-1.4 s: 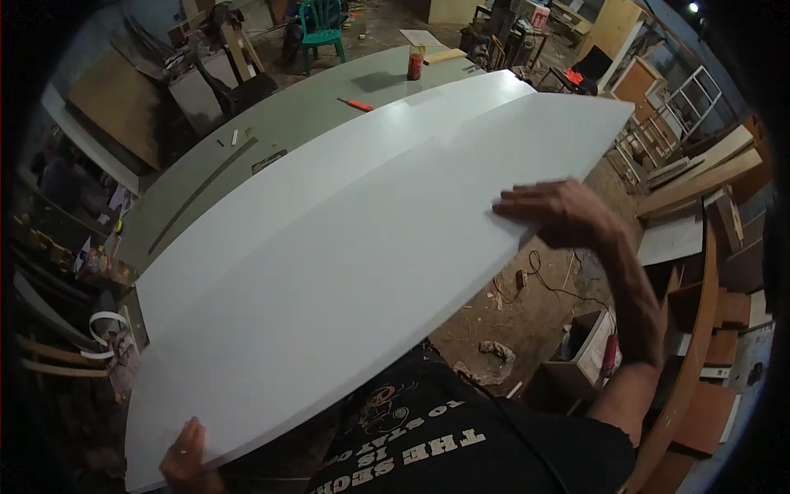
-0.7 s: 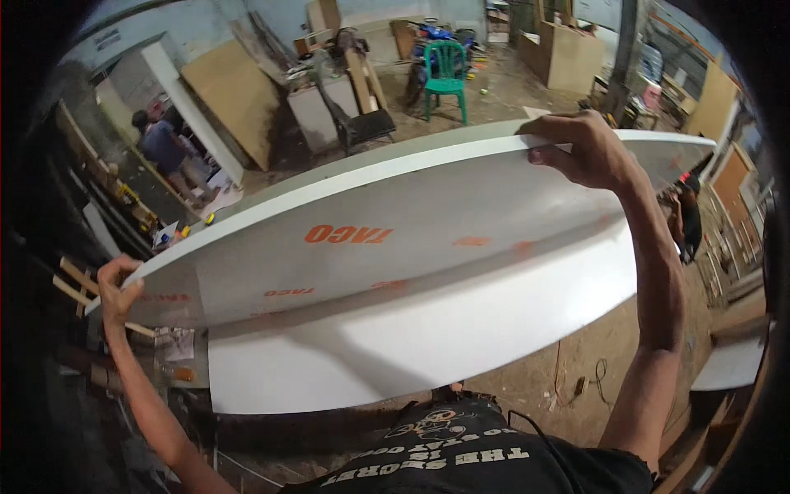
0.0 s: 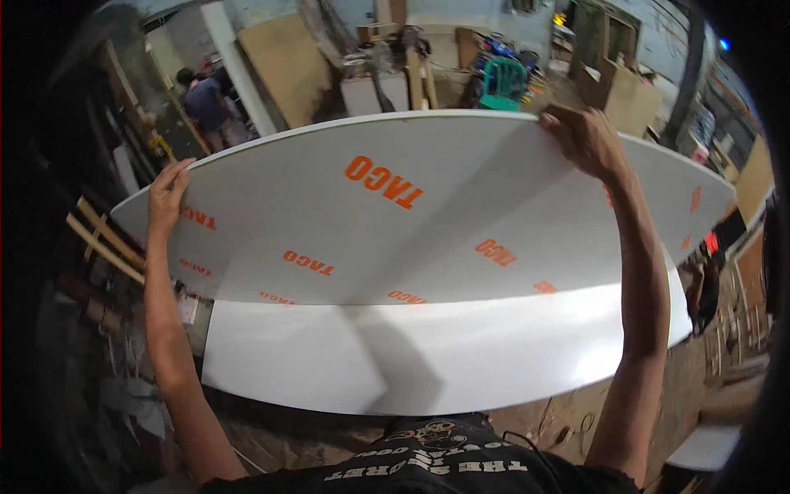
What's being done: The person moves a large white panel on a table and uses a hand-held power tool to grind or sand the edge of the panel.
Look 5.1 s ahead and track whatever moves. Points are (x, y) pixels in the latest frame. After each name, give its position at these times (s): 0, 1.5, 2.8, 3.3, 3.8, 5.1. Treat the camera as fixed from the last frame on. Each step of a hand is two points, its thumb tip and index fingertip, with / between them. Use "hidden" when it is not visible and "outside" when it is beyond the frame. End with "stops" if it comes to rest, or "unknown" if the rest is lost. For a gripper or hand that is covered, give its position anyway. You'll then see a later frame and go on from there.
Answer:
large white panel with orange TACO logos: (413, 210) (324, 269) (491, 308) (472, 316) (468, 321) (567, 314)
left hand: (185, 171)/(191, 161) (156, 285)/(158, 280) (310, 264)/(304, 250) (299, 279)/(292, 264) (289, 294)/(281, 279) (514, 389)/(526, 363)
right hand: (544, 119)/(547, 120) (652, 208)/(664, 204) (518, 190)/(550, 204) (490, 216)/(511, 228) (489, 247)/(511, 254) (547, 445)/(562, 434)

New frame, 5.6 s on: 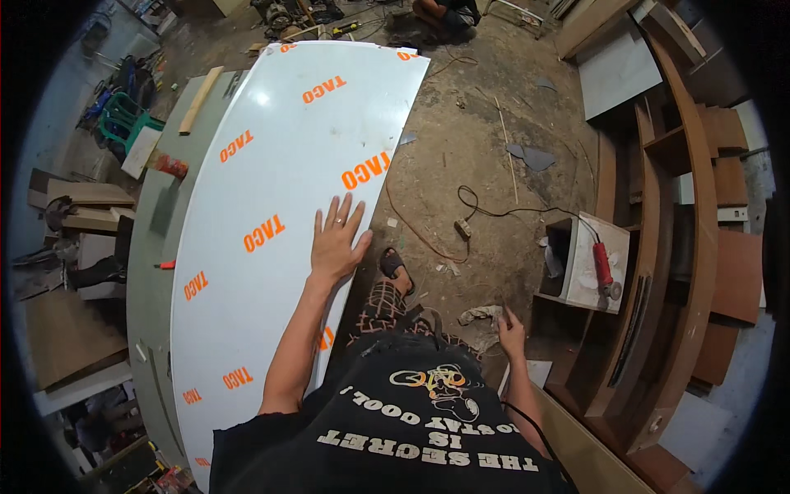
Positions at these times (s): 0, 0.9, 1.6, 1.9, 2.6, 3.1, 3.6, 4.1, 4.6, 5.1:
left hand: (367, 232)/(359, 202) (407, 130)/(398, 110) (429, 77)/(391, 63) (390, 70)/(358, 61) (395, 94)/(373, 107) (397, 133)/(399, 139) (390, 134)/(396, 138) (405, 86)/(411, 98) (558, 184)/(569, 195) (583, 258)/(594, 254)
right hand: (500, 318)/(507, 307) (518, 165)/(516, 170) (507, 126)/(506, 132) (521, 127)/(524, 135) (421, 35)/(422, 38) (400, 76)/(398, 81) (396, 70)/(395, 76) (406, 50)/(407, 51) (412, 63)/(409, 67) (438, 78)/(437, 81)

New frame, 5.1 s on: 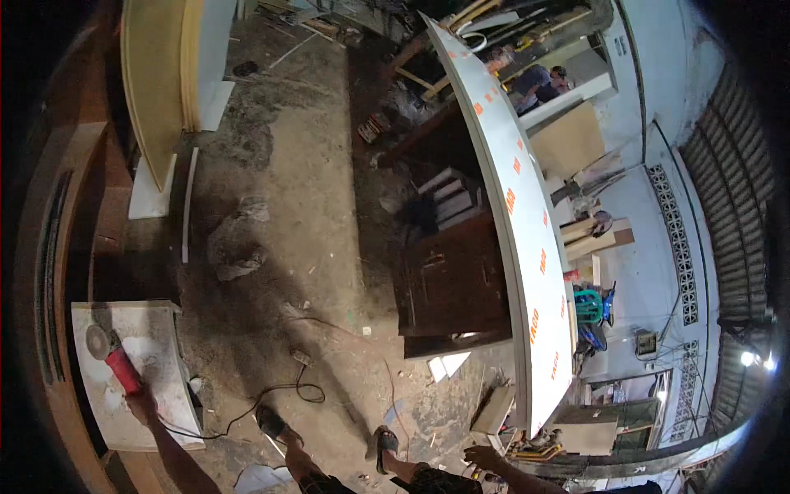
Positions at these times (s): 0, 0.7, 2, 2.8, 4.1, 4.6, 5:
red angle grinder with sanding disc: (118, 363) (445, 187) (439, 4) (435, 16) outside stops
left hand: (141, 381)/(127, 393) (367, 291)/(365, 298) (388, 37)/(388, 51) (390, 35)/(380, 41) (409, 12)/(408, 15) (430, 20)/(429, 23) (371, 15)/(368, 17)
right hand: (469, 455)/(462, 455) (399, 258)/(395, 238) (419, 53)/(402, 58) (402, 69)/(397, 75) (401, 12)/(420, 15) stops

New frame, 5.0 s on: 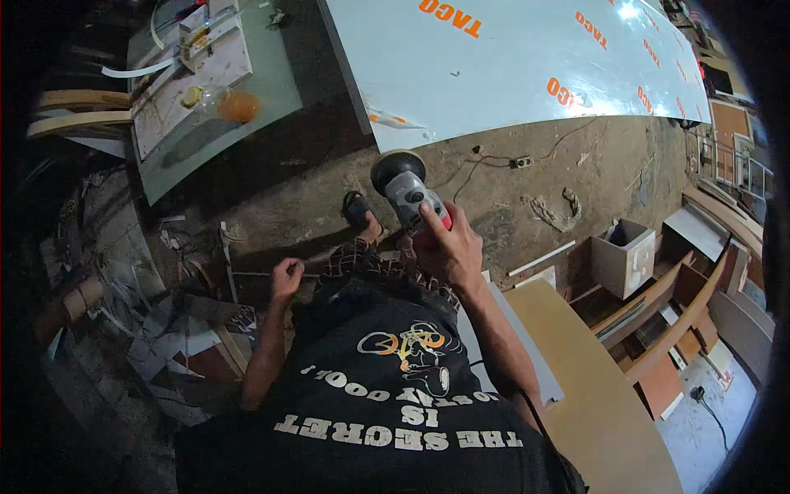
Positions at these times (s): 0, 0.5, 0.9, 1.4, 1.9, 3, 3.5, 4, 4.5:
red angle grinder with sanding disc: (420, 207) (472, 203) (428, 204) (475, 207) (522, 166) (508, 176) (521, 191) (545, 169) (581, 186)
left hand: (301, 264)/(300, 263) (288, 218)/(290, 215) (274, 202)/(275, 197) (298, 153)/(298, 146) (367, 38)/(364, 28) (404, 63)/(413, 48) (405, 66)/(412, 47) (409, 67)/(410, 39) (529, 119)/(533, 78)
right hand: (419, 244)/(422, 203) (463, 233)/(485, 194) (427, 236)/(430, 196) (471, 238)/(480, 202) (512, 200)/(539, 163) (496, 213)/(525, 171) (509, 224)/(538, 185) (540, 207)/(558, 165) (571, 215)/(593, 182)

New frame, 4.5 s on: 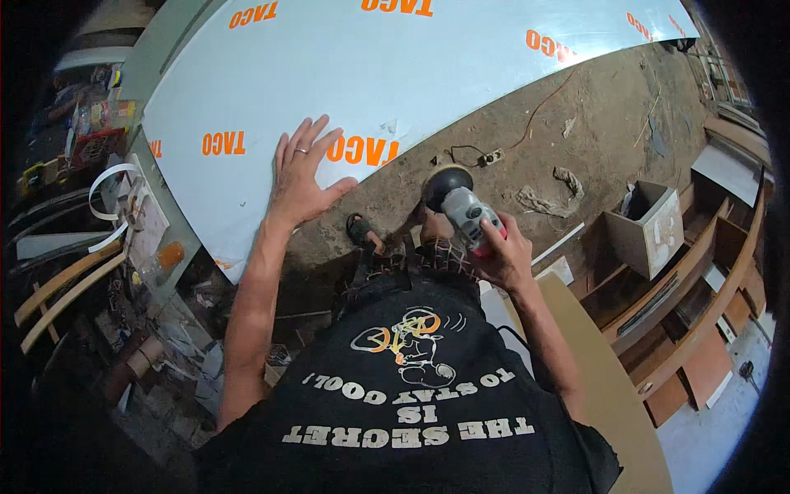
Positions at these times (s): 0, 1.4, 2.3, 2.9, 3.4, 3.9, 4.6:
red angle grinder with sanding disc: (473, 220) (581, 108) (603, 97) (549, 139) (654, 84) (604, 112) (597, 108)
left hand: (353, 182)/(339, 132) (349, 128)/(336, 98) (358, 68)/(344, 45) (357, 72)/(346, 50) (365, 71)/(348, 48) (472, 95)/(442, 47) (368, 98)/(339, 73)
right hand: (473, 256)/(481, 215) (574, 140)/(600, 102) (600, 127)/(619, 90) (548, 174)/(548, 133) (646, 102)/(665, 78) (613, 151)/(613, 106) (599, 143)/(606, 98)

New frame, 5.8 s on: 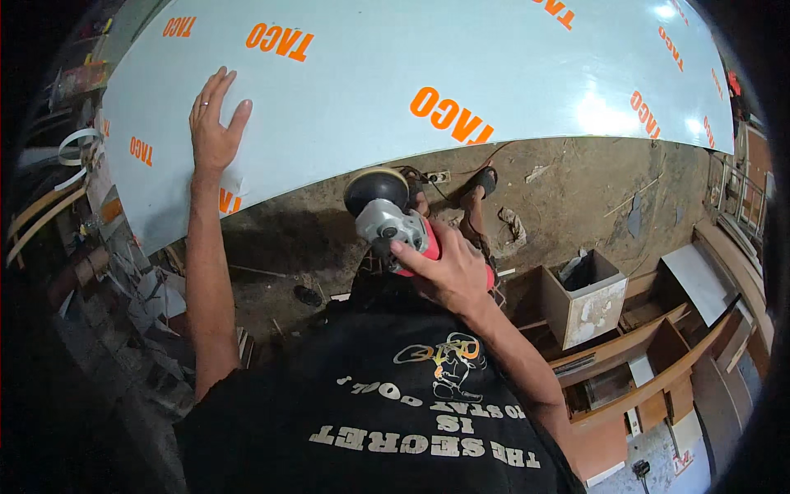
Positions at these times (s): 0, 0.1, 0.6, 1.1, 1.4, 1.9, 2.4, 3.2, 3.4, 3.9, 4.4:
red angle grinder with sanding disc: (401, 231) (400, 228) (447, 215) (509, 205) (568, 202) (514, 231) (452, 213) (571, 217) (535, 213) (376, 232) (414, 218)
left hand: (246, 102)/(233, 74) (244, 101)/(232, 73) (240, 103)/(229, 75) (237, 103)/(226, 75) (255, 105)/(243, 73) (371, 144)/(361, 80) (280, 89)/(267, 57) (390, 146)/(380, 88) (359, 175)/(354, 111) (198, 158)/(181, 135) (194, 158)/(179, 136)
right hand: (421, 267)/(389, 244) (417, 271)/(388, 241) (449, 261)/(442, 226) (498, 251)/(519, 208) (547, 231)/(590, 204) (499, 272)/(523, 235) (458, 265)/(451, 221) (545, 239)/(593, 216) (513, 247)/(553, 218) (406, 267)/(361, 245) (428, 257)/(405, 223)

